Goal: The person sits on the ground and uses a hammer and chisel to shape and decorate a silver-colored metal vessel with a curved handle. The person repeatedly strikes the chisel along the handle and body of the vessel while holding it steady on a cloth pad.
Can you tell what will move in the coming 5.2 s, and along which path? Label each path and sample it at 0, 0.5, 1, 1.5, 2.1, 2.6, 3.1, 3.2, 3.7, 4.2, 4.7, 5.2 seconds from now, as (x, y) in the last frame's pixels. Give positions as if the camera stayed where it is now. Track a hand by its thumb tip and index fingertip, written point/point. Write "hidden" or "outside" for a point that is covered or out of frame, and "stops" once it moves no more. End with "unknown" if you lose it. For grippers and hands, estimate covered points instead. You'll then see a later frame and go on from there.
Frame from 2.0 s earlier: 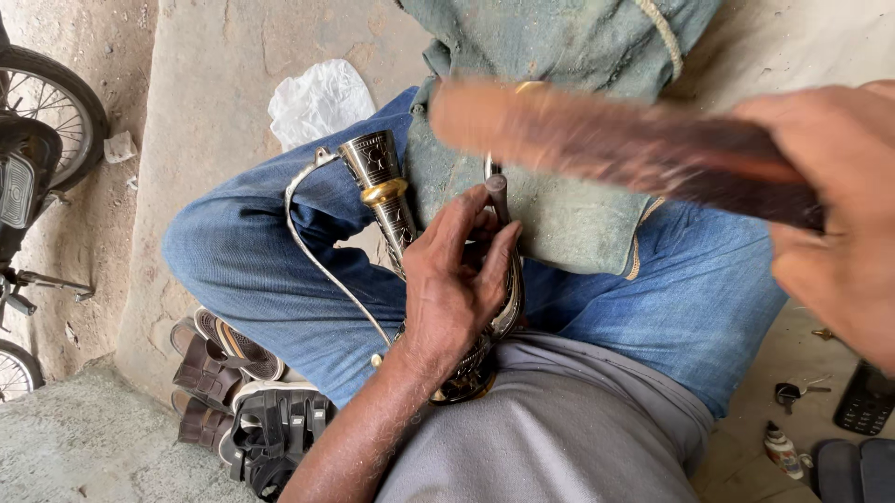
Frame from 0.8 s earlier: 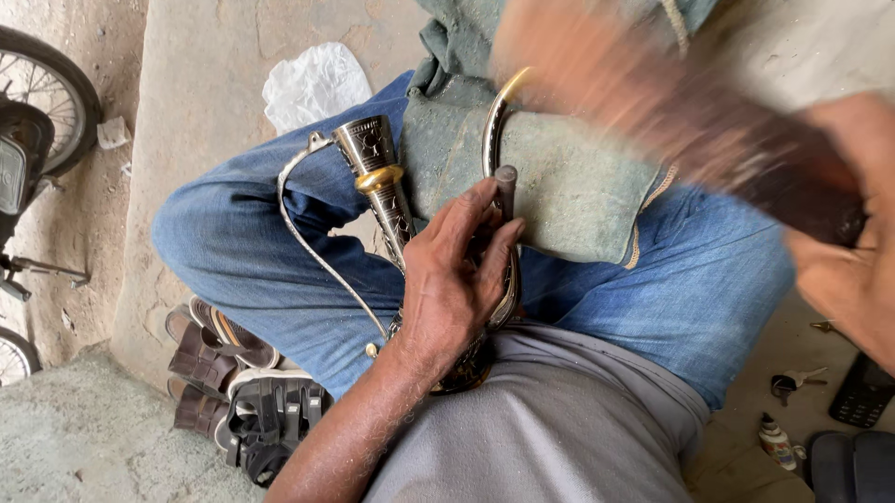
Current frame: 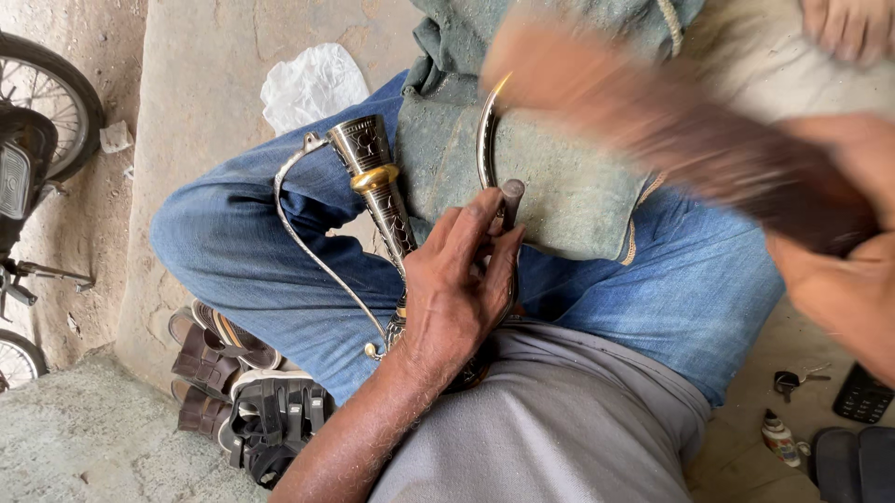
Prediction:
wooden mallet stick: (685, 129) (734, 113) (834, 301) (843, 309) (697, 164) (782, 117) (699, 214) (699, 162) (719, 193) (678, 224) (779, 160) (693, 247)
small steel chisel: (508, 212) (507, 213) (423, 222) (494, 218) (507, 222) (510, 226) (511, 235) (511, 227) (518, 243) (516, 250) (519, 251) (518, 263)
left hand: (518, 236)/(503, 185) (517, 235)/(499, 187) (440, 239)/(414, 198) (513, 244)/(491, 200) (523, 245)/(503, 194) (522, 250)/(505, 202) (525, 255)/(506, 204) (523, 255)/(505, 205) (524, 266)/(514, 217) (525, 271)/(515, 226) (525, 272)/(515, 231) (527, 279)/(521, 236)
right hand: (801, 253)/(776, 185) (790, 237)/(773, 208) (714, 306)/(746, 296) (751, 302)/(765, 290) (834, 265)/(792, 198) (830, 261)/(787, 195) (805, 260)/(782, 202) (796, 261)/(778, 201) (802, 282)/(772, 217) (803, 295)/(768, 232) (781, 275)/(774, 213) (793, 306)/(778, 234)

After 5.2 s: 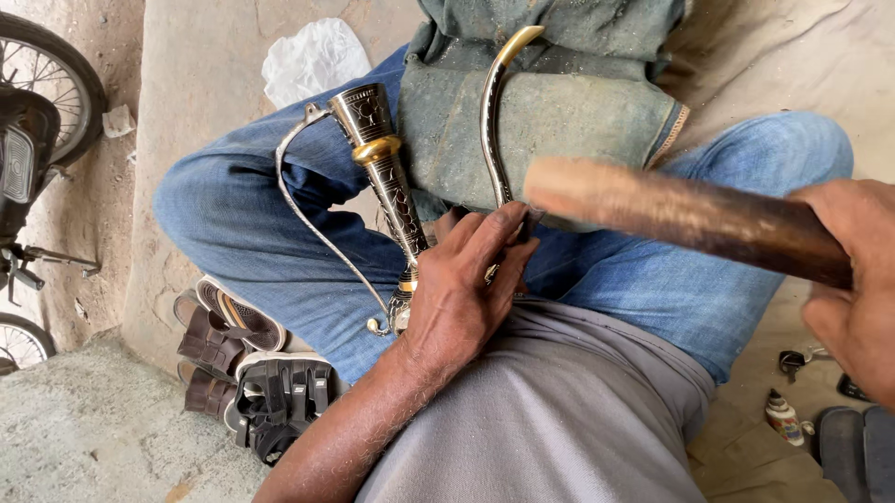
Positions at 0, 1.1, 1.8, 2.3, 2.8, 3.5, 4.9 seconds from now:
wooden mallet stick: (699, 219) (687, 243) (791, 230) (705, 265) (843, 330) (842, 307) (798, 375)
small steel chisel: (522, 232) (531, 247) (531, 252) (532, 264) (532, 274) (533, 279) (525, 306)
left hand: (530, 249)/(525, 204) (525, 270)/(530, 226) (526, 278)/(530, 232) (524, 289)/(536, 246) (527, 292)/(534, 251) (523, 300)/(536, 260) (491, 324)/(532, 284)
right hand: (800, 277)/(787, 203) (766, 287)/(767, 237) (753, 306)/(764, 262) (740, 315)/(756, 277) (752, 325)/(773, 323) (726, 326)/(747, 309) (714, 351)/(732, 350)

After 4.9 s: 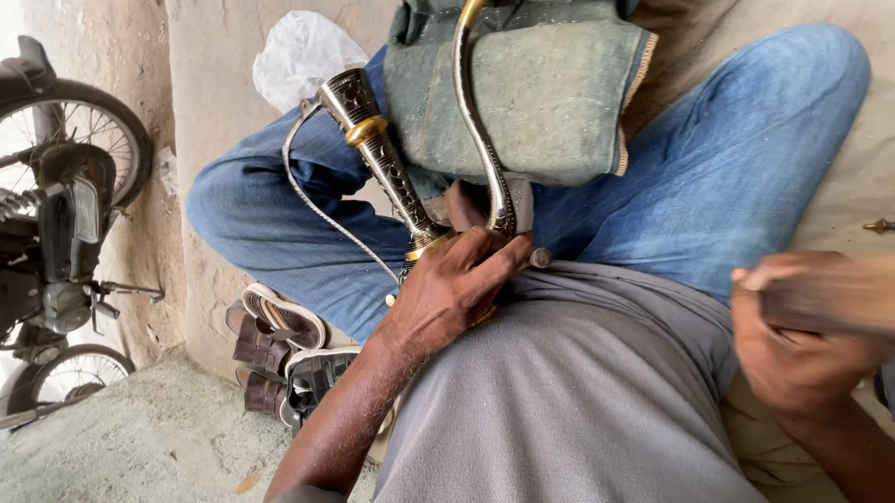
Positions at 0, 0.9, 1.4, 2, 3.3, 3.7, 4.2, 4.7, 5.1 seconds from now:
wooden mallet stick: (832, 298) (665, 269) (861, 277) (750, 118) (706, 172) (690, 195) (746, 138) (685, 221) (719, 210)
small steel chisel: (529, 261) (532, 272) (467, 205) (492, 189) (499, 205) (500, 209) (506, 215) (505, 220) (511, 227)
left hand: (499, 285)/(530, 236) (500, 281)/(526, 246) (480, 233)/(467, 189) (495, 223)/(493, 163) (501, 236)/(500, 183) (501, 238)/(501, 184) (503, 244)/(506, 193) (506, 246)/(507, 194) (507, 252)/(513, 210)
right hand: (738, 286)/(755, 281) (737, 317)/(746, 290) (808, 274)/(822, 269) (744, 220)/(760, 175) (733, 236)/(722, 196) (747, 241)/(730, 191) (738, 250)/(734, 180) (728, 257)/(734, 197) (732, 285)/(742, 235)

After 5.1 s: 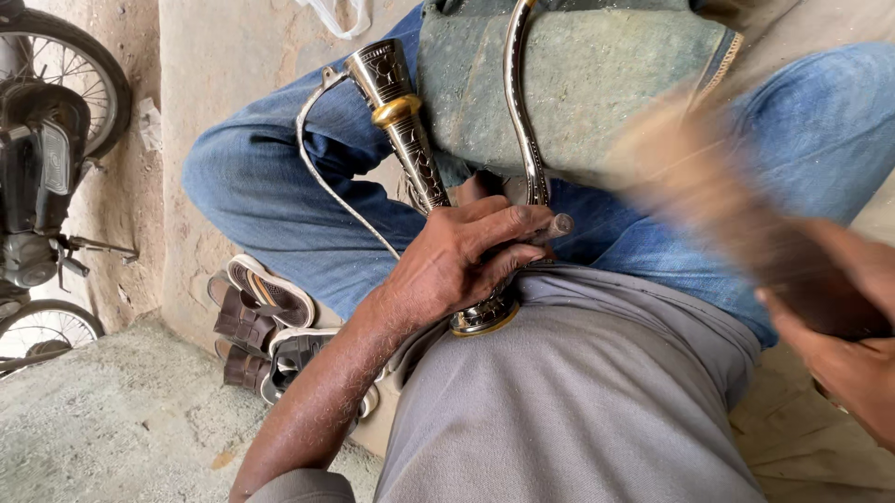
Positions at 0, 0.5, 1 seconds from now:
wooden mallet stick: (748, 231) (703, 267) (691, 280)
right hand: (751, 308)/(768, 259) (755, 331)/(754, 290) (738, 345)/(755, 282)

